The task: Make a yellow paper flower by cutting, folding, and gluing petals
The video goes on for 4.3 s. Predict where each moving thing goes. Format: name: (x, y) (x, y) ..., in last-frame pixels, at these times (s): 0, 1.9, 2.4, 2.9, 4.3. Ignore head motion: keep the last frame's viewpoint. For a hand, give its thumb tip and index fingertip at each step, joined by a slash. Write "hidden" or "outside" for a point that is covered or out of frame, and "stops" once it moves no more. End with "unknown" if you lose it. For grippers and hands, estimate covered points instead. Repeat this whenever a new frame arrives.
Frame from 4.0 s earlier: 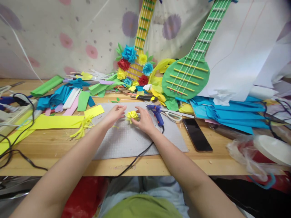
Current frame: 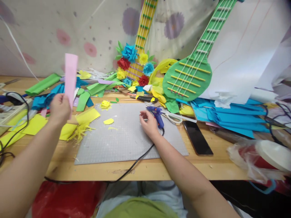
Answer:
pink paper strip: (70, 81) (70, 101) (67, 91) hidden (59, 107)
long folded yellow paper strip: (42, 127) (51, 133) (35, 92) hidden (126, 124)
left hand: (73, 98)/(76, 100) (67, 124)/(65, 122) (35, 90)/(27, 84) unknown
right hand: (141, 117)/(140, 113) (136, 122)/(136, 121) (136, 122)/(136, 121) (130, 118)/(132, 112) (130, 121)/(132, 126)

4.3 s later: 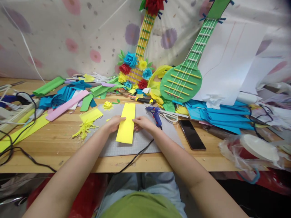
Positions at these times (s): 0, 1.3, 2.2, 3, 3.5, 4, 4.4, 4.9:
long folded yellow paper strip: (127, 123) (121, 120) (122, 118) (119, 118) stops
white-handled scissors: (169, 116) (169, 116) (172, 131) (138, 122) (136, 122) stops
left hand: (128, 119)/(130, 119) (114, 125)/(113, 117) (120, 122)/(119, 119) (119, 117)/(118, 108) (120, 118)/(119, 110) (120, 120)/(119, 113) (120, 121)/(119, 115) (120, 122)/(120, 117)
right hand: (131, 120)/(132, 124) (169, 117)/(171, 117) (173, 138)/(171, 136) (136, 127)/(139, 132) (133, 127)/(139, 131) stops

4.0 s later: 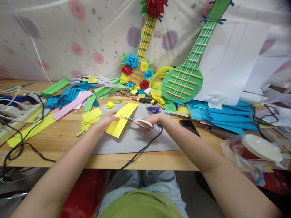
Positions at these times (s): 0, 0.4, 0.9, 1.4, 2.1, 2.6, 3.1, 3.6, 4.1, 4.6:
long folded yellow paper strip: (122, 119) (122, 120) (122, 119) (122, 119) (121, 118) (121, 118) (121, 119) (121, 118) (128, 109) (128, 109)
short yellow paper rectangle: hidden hidden hidden hidden hidden hidden hidden hidden (114, 125) (120, 119)
white-handled scissors: (138, 122) (138, 122) (137, 122) (137, 121) (135, 121) (135, 121) (135, 121) (132, 119) (133, 119) (138, 117)
left hand: (122, 119)/(121, 113) (122, 120)/(121, 114) (122, 121)/(122, 116) (121, 121)/(122, 117) (121, 121)/(122, 116) (121, 120)/(122, 117) (122, 121)/(124, 118) (122, 120)/(122, 119) (118, 118)/(118, 115) (116, 115)/(118, 113)
right hand: (135, 126)/(140, 131) (134, 124)/(141, 131) (134, 125)/(141, 129) (134, 126)/(141, 128) (131, 124)/(138, 127) (131, 123)/(138, 128) (131, 121)/(138, 129) (129, 121)/(135, 126) (129, 122)/(136, 126) (139, 121)/(143, 119)

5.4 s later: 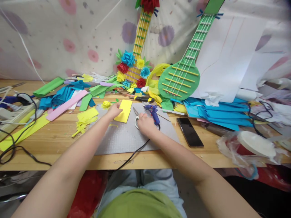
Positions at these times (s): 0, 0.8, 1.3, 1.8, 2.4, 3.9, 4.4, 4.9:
long folded yellow paper strip: (126, 107) (123, 97) (126, 104) (125, 101) (127, 100) hidden (64, 112) (64, 112)
short yellow paper rectangle: (122, 116) (120, 113) (126, 111) (126, 110) (127, 116) (129, 114) stops
white-handled scissors: (137, 117) (146, 121) stops
right hand: (142, 121)/(141, 119) (131, 117)/(135, 109) (130, 113)/(127, 109) (128, 114)/(126, 110) (126, 114)/(127, 111) (129, 115)/(128, 112) (130, 116)/(129, 112) (131, 117)/(129, 113)

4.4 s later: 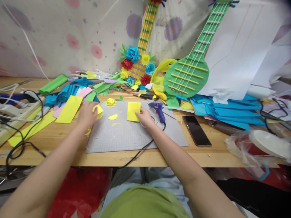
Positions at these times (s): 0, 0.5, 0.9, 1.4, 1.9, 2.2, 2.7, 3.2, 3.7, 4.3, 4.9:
small yellow paper petal piece: hidden hidden hidden hidden hidden hidden hidden (110, 114) (126, 120) (128, 118) (131, 124)
left hand: (101, 109)/(103, 105) (106, 122)/(110, 117) (92, 128)/(96, 126) (82, 107)/(82, 102) (126, 112)/(126, 113) (98, 118)/(95, 114) (93, 119)/(91, 119) (110, 112)/(108, 109) (128, 120)/(125, 113) (129, 118)/(126, 117) (131, 128)/(130, 119)
right hand: (135, 113)/(133, 109) (136, 114)/(134, 111) (136, 114)/(134, 113) (135, 114)/(133, 110) (137, 111)/(135, 106) (139, 112)/(140, 107) (139, 113)/(142, 108) (136, 110)/(138, 100) (125, 115)/(127, 114) (127, 113)/(129, 111) (133, 122)/(132, 119)

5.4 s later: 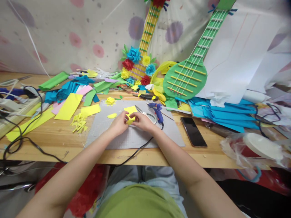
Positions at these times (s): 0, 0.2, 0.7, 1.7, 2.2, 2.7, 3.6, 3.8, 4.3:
left hand: (128, 124)/(130, 115) (127, 124)/(132, 115) (126, 126)/(127, 119) (126, 125)/(127, 119) (126, 124)/(126, 118) (126, 124)/(127, 119) (86, 114)/(85, 109) (85, 116)/(84, 110) (87, 101)/(85, 98)
right hand: (133, 124)/(130, 119) (133, 123)/(130, 119) (133, 124)/(129, 119) (133, 123)/(129, 117) (133, 123)/(130, 116) (132, 123)/(129, 116) (134, 120)/(133, 117) stops

